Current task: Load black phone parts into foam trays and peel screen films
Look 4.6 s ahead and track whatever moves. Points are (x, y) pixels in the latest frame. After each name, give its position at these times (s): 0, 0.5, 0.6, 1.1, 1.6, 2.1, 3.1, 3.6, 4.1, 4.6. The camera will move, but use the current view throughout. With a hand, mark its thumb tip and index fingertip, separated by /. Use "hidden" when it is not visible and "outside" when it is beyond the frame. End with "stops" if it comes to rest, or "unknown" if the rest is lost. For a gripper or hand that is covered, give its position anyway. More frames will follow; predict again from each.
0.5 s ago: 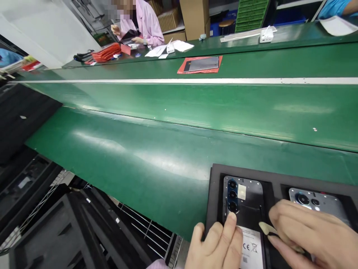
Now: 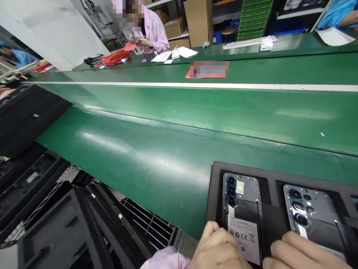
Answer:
long beige tape strip: hidden (260, 254) (256, 206) (235, 198) (234, 194) (232, 198) (232, 191) stops

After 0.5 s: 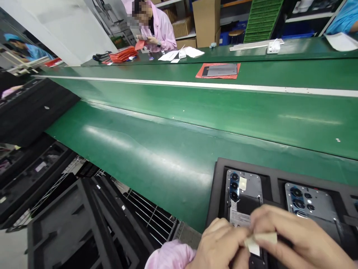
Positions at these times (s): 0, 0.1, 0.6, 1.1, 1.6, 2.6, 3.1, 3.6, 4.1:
long beige tape strip: (261, 240) (258, 197) (237, 191) (237, 189) (235, 192) (235, 185) stops
left hand: (245, 245)/(251, 236) (233, 238)/(238, 212) (233, 226)/(240, 219) (237, 225)/(239, 216) (241, 228)/(240, 214) (241, 228)/(240, 215) (254, 233)/(248, 210) stops
right hand: (253, 213)/(258, 227) (251, 200)/(254, 209) (241, 191)/(240, 196) (237, 181)/(238, 182) (233, 175)/(240, 181) (245, 180)/(250, 187) (243, 175)/(244, 179) (242, 174)/(245, 180) (245, 174)/(245, 180)

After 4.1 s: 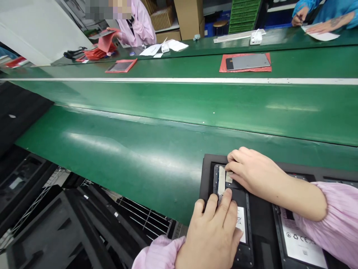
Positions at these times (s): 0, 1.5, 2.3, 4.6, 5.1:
small beige tape piece: (229, 177) (265, 160) (229, 180) (228, 175) (228, 175)
left hand: (242, 223)/(234, 201) (241, 221)/(235, 202) (239, 220)/(234, 202) (313, 231)/(300, 236) (324, 238)/(303, 236)
right hand: (232, 168)/(232, 173) (267, 152)/(268, 162) (230, 172)/(220, 173) unknown

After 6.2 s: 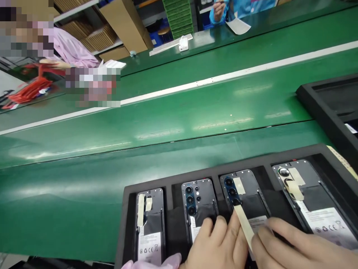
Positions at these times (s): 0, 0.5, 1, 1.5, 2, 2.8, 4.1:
long beige tape strip: hidden hidden (244, 219) (234, 193) (233, 190) stops
small beige tape piece: (239, 185) (239, 185) (239, 185) (239, 185) (239, 184) (271, 163) (239, 183)
left hand: (244, 242)/(247, 220) (242, 245)/(245, 221) (244, 241)/(243, 221) (245, 238)/(242, 225) (260, 258)/(243, 224) outside/(243, 223) outside/(243, 223)

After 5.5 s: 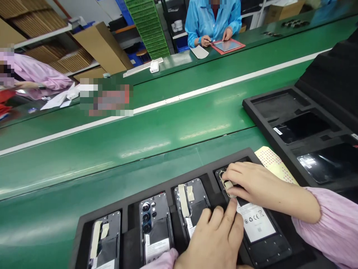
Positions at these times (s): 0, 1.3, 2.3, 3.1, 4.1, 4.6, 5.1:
long beige tape strip: (229, 186) (247, 193) (231, 185) (229, 185) stops
small beige tape piece: (233, 178) (233, 178) (233, 178) (233, 178) (233, 178) (233, 178) (265, 171)
left hand: (259, 266)/(237, 213) (244, 230)/(239, 211) (260, 256)/(236, 215) (263, 264)/(237, 212) (242, 236)/(237, 212) (241, 231)/(238, 212) (237, 226)/(237, 213)
right hand: (228, 181)/(227, 183) (245, 188)/(252, 195) (234, 186)/(227, 179) (224, 160)/(230, 159) (234, 169)/(236, 176) (238, 169)/(240, 174) (272, 168)/(276, 179)

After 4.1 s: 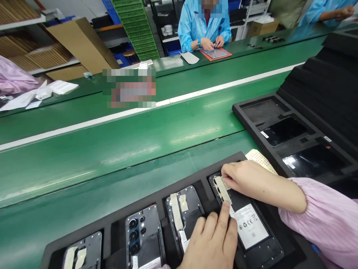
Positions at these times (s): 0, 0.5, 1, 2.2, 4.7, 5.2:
small beige tape piece: (227, 183) (226, 183) (258, 176) (226, 179) hidden hidden
left hand: (238, 245)/(232, 219) (238, 239)/(233, 219) (233, 234)/(233, 219) outside/(234, 216) unknown
right hand: (228, 174)/(230, 181) (231, 173)/(233, 179) (265, 172)/(268, 183) (223, 169)/(225, 165) unknown

